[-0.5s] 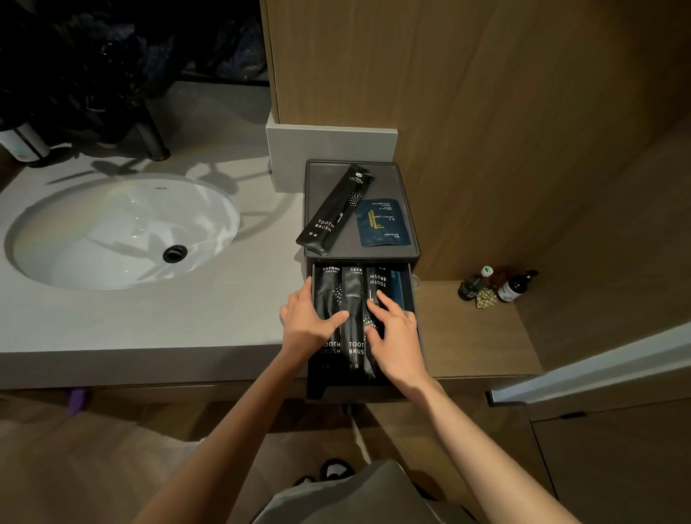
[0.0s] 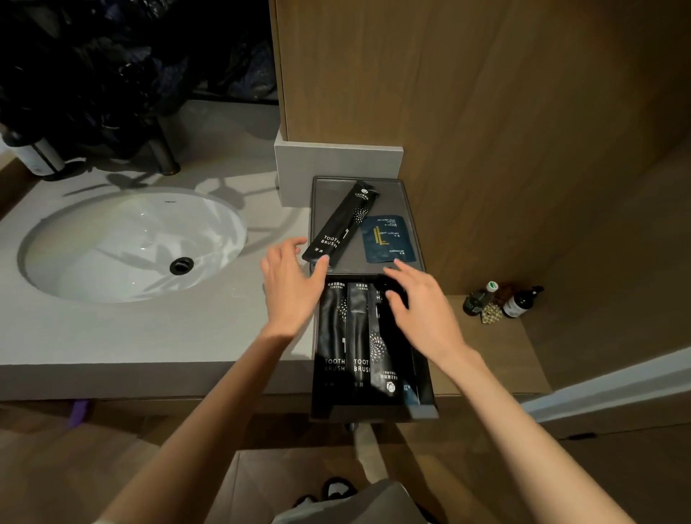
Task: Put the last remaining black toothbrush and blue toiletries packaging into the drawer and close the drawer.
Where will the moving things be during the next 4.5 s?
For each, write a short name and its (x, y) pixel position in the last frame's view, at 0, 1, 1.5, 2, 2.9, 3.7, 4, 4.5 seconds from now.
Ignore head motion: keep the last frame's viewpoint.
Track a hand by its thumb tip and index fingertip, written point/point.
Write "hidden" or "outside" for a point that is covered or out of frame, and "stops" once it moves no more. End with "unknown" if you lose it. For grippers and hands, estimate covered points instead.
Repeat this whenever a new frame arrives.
black toothbrush packet: (341, 224) (340, 213) (378, 298) (387, 360) (402, 342) (401, 350) stops
left hand: (325, 256)/(303, 240) (327, 231)/(316, 232) (370, 330)/(361, 322) (378, 343)/(376, 328) (403, 324)/(387, 294) (398, 323)/(392, 289) (372, 242)/(364, 216) (390, 239)/(378, 200)
right hand: (389, 290)/(384, 263) (397, 259)/(390, 240) (397, 282)/(408, 256) (415, 319)/(413, 300) (422, 340)/(422, 318) (426, 318)/(424, 302) (409, 258)/(412, 235) (395, 255)/(402, 234)

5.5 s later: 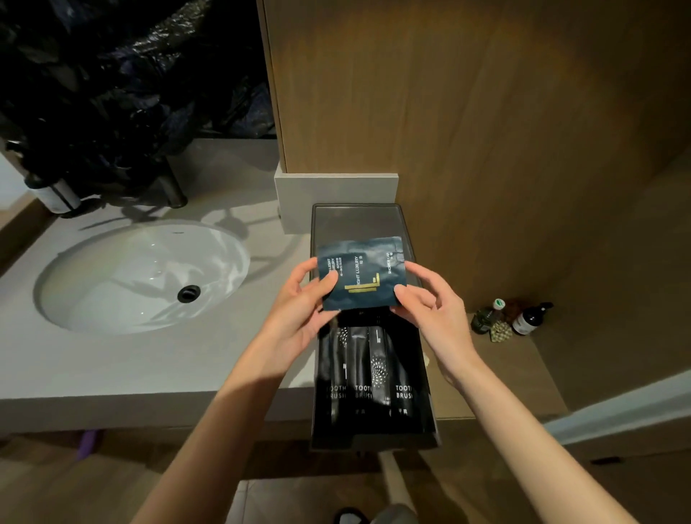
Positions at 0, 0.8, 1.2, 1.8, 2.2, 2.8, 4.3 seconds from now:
blue toiletries sachet: (362, 273) (367, 377) (379, 378) (382, 353) (389, 385) (397, 397) (386, 334)
dark gray organizer drawer: (373, 376) (373, 376) (373, 376) (373, 376) (373, 376) (373, 376) (367, 343)
left hand: (337, 276)/(331, 258) (354, 363)/(357, 348) (376, 350)/(390, 335) (363, 335)/(359, 314) (383, 362)/(385, 339) (389, 372)/(386, 343) (345, 374)/(345, 347)
right hand: (397, 289)/(401, 264) (412, 336)/(407, 318) (403, 349)/(398, 324) (411, 366)/(412, 358) (427, 384)/(425, 357) (419, 390)/(415, 360) (403, 376)/(392, 341)

